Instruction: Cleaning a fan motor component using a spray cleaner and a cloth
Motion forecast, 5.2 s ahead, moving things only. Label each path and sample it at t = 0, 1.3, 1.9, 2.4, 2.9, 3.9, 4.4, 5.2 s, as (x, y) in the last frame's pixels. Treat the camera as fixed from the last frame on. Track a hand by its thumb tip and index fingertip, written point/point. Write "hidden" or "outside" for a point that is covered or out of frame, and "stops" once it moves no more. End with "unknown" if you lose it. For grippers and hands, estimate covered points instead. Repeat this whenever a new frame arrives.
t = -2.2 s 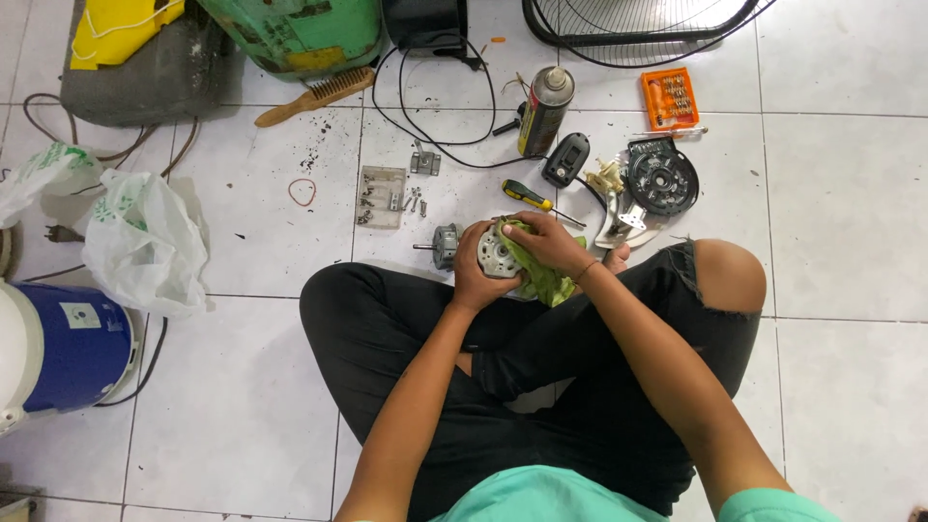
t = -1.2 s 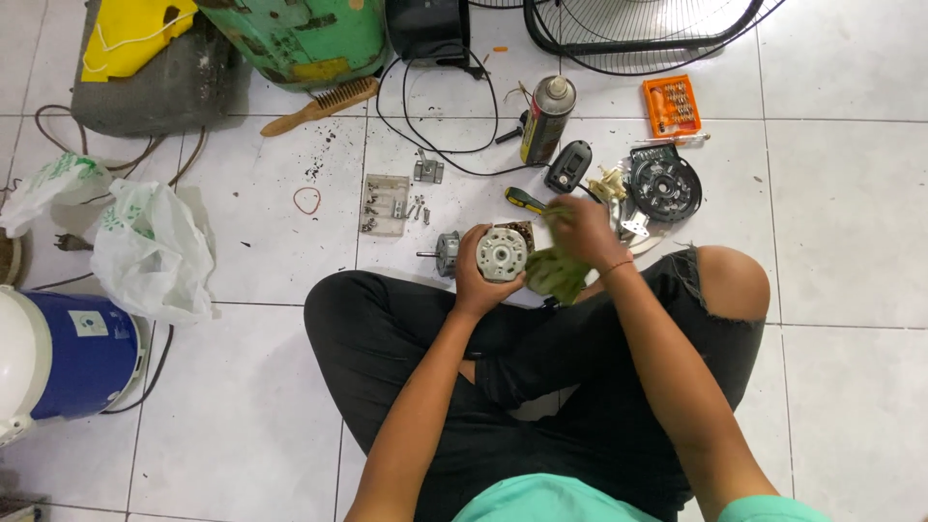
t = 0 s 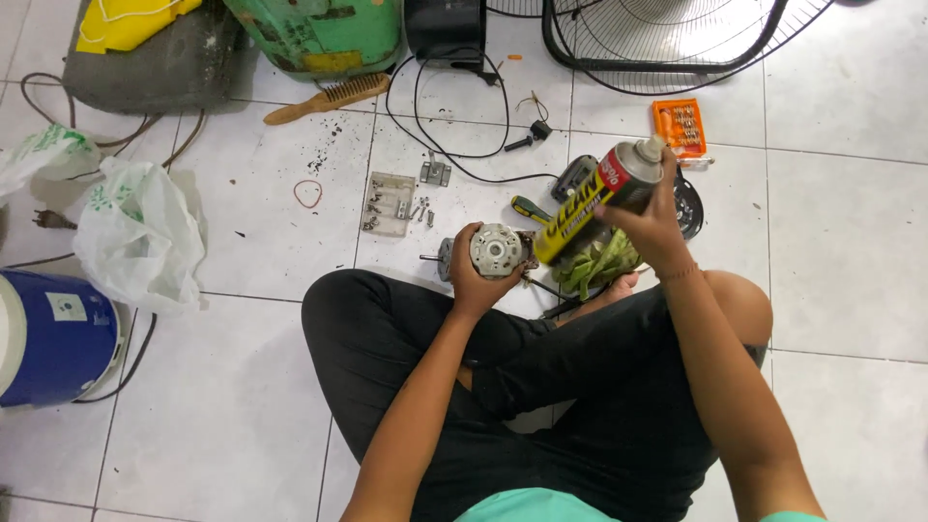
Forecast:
round metal motor end cover: (496, 249) (478, 240) (477, 237) (478, 241) (474, 236) (480, 234) stops
carb cleaner spray can: (597, 200) (604, 226) (595, 279) (582, 262) (537, 240) (577, 217) (528, 249) (534, 243)
left hand: (521, 266)/(481, 223) (506, 250)/(461, 218) (506, 250)/(461, 215) (508, 254)/(463, 218) (506, 248)/(458, 215) (511, 245)/(465, 213) stops
right hand: (587, 217)/(637, 145) (588, 206)/(609, 163) (596, 221)/(571, 216) (588, 243)/(601, 168) (532, 269)/(521, 205) (549, 234)/(566, 174) (538, 276)/(501, 231) (542, 262)/(508, 213)

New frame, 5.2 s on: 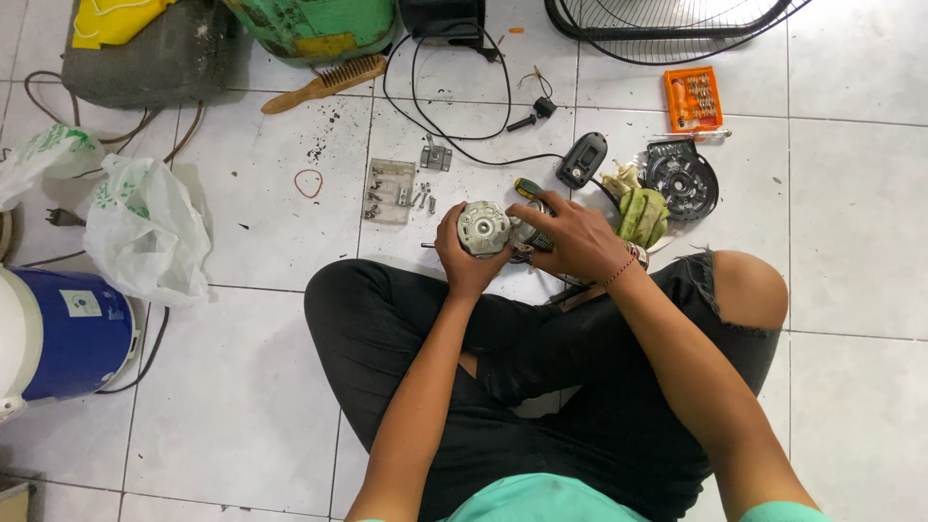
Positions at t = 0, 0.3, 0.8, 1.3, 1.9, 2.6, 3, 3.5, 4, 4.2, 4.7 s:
round metal motor end cover: (483, 228) (485, 229) (483, 224) (481, 224) (483, 228) (494, 232) stops
green cloth: (642, 218) (642, 218) (642, 218) (642, 218) (642, 218) (642, 218) (642, 218) (552, 255) (493, 286) (482, 295) (495, 315)
carb cleaner spray can: (531, 232) (533, 229) (575, 233) (543, 219) (555, 207) (546, 117) stops
left hand: (508, 240)/(468, 203) (511, 241)/(468, 203) (511, 236)/(466, 202) (508, 238)/(466, 203) (511, 240)/(467, 204) (520, 249)/(477, 207) (519, 248)/(476, 205) (520, 251)/(477, 206) (524, 253)/(491, 210) (523, 253)/(488, 211) (505, 246)/(484, 209)
right hand: (541, 251)/(504, 202) (541, 249)/(506, 198) (547, 219)/(567, 176) (537, 243)/(520, 193) (546, 224)/(536, 173) (538, 128)/(573, 70) (588, 221)/(589, 204) (583, 224)/(584, 218) (521, 237)/(519, 221) (512, 247)/(508, 235) (498, 263)/(494, 260)

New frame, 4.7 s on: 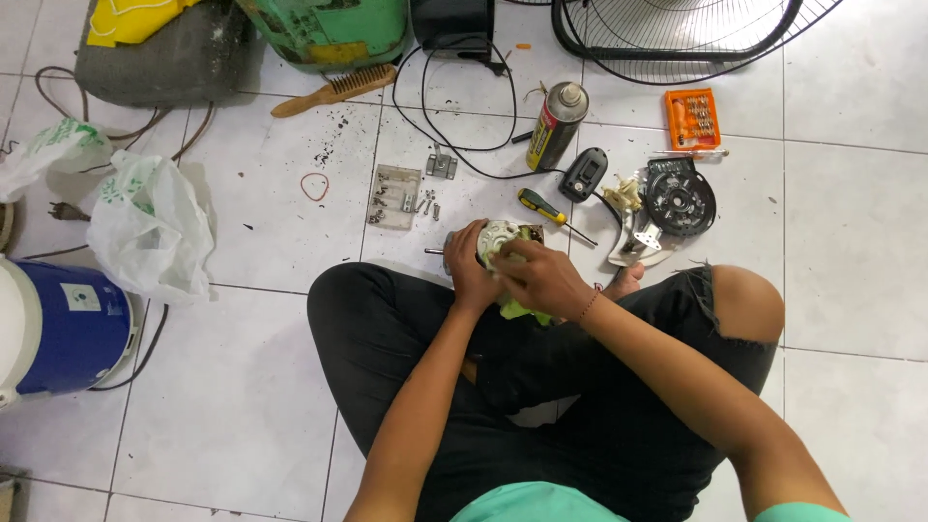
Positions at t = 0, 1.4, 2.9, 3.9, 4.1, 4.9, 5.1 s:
round metal motor end cover: (497, 244) (501, 252) (503, 262) (506, 252) stops
green cloth: (522, 304) (539, 288) (541, 288) (551, 286) (566, 253) (539, 297) (574, 260)
left hand: (507, 255)/(487, 218) (535, 269)/(499, 225) (538, 285)/(505, 235) (526, 270)/(497, 231) stops
right hand: (500, 271)/(496, 268) (507, 255)/(498, 245) (509, 255)/(503, 247) (525, 270)/(521, 260) (494, 274)/(490, 271) (501, 270)/(497, 258) (505, 271)/(500, 266)

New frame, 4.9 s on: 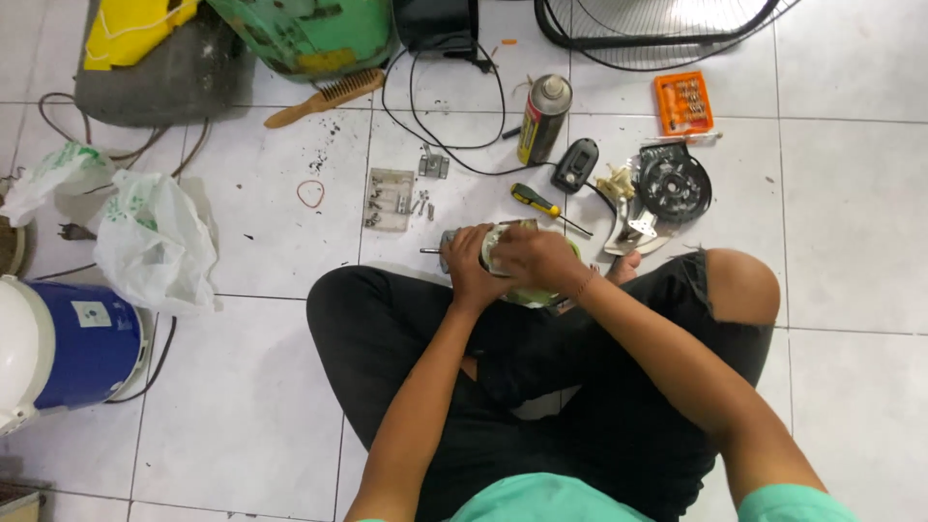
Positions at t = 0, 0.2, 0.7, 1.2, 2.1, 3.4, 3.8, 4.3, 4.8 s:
green cloth: (534, 293) (567, 254) (565, 246) (530, 280) (530, 267) (570, 251) (540, 284) stops
left hand: (524, 267)/(495, 227) (522, 264)/(495, 229) (524, 267)/(497, 229) (509, 255)/(478, 217) (508, 254)/(470, 210) (530, 269)/(496, 225) (530, 271)/(502, 230) stops
right hand: (498, 266)/(493, 255) (502, 267)/(497, 263) (498, 259)/(491, 256) (514, 245)/(508, 238) (523, 212)/(521, 207) (504, 242)/(501, 234) (510, 233)/(509, 225) (503, 245)/(497, 234) (500, 249)/(501, 237)

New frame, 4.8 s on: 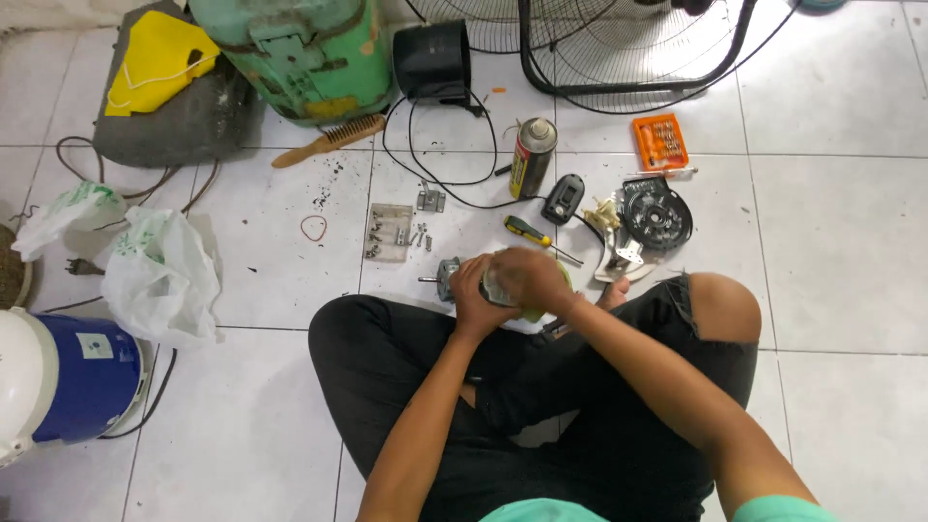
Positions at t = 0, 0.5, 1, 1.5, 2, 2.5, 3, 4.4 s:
round metal motor end cover: (496, 284) (495, 281) (497, 278) (500, 285) (499, 285) (494, 276) (493, 276) (478, 271)
green cloth: (535, 310) (549, 285) (533, 288) (527, 299) (538, 305) (542, 291) (546, 307) (541, 286)
left hand: (527, 299)/(497, 262) (522, 295)/(494, 258) (514, 296)/(487, 255) (527, 304)/(496, 259) (527, 304)/(496, 259) (514, 296)/(484, 252) (515, 295)/(483, 255) (505, 279)/(456, 246)
right hand: (495, 277)/(496, 265) (494, 282)/(490, 273) (515, 249)/(516, 232) (505, 259)/(497, 254) (505, 275)/(494, 268) (519, 241)/(515, 233) (514, 271)/(507, 261) (530, 235)/(529, 228)

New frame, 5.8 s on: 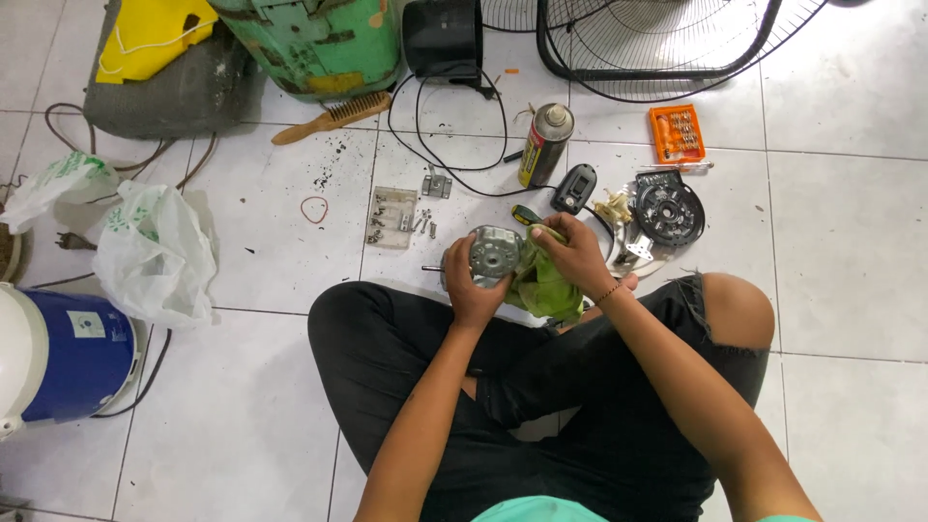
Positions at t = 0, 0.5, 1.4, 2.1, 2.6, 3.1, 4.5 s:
round metal motor end cover: (494, 254) (506, 263) (499, 269) (508, 267) (510, 265) (505, 264) (496, 271)
green cloth: (548, 286) (532, 282) (559, 277) (536, 291) (538, 287) (534, 284) (520, 280)
left hand: (510, 266)/(473, 232) (508, 269)/(501, 238) (520, 278)/(493, 235) (517, 277)/(500, 238) (514, 279)/(504, 239) (514, 277)/(494, 236) (523, 281)/(496, 234)
right hand: (534, 229)/(537, 228) (516, 244)/(513, 237) (507, 257)/(498, 250) (520, 240)/(514, 231) (522, 232)/(519, 226) (519, 237)/(519, 225) (508, 268)/(498, 255)

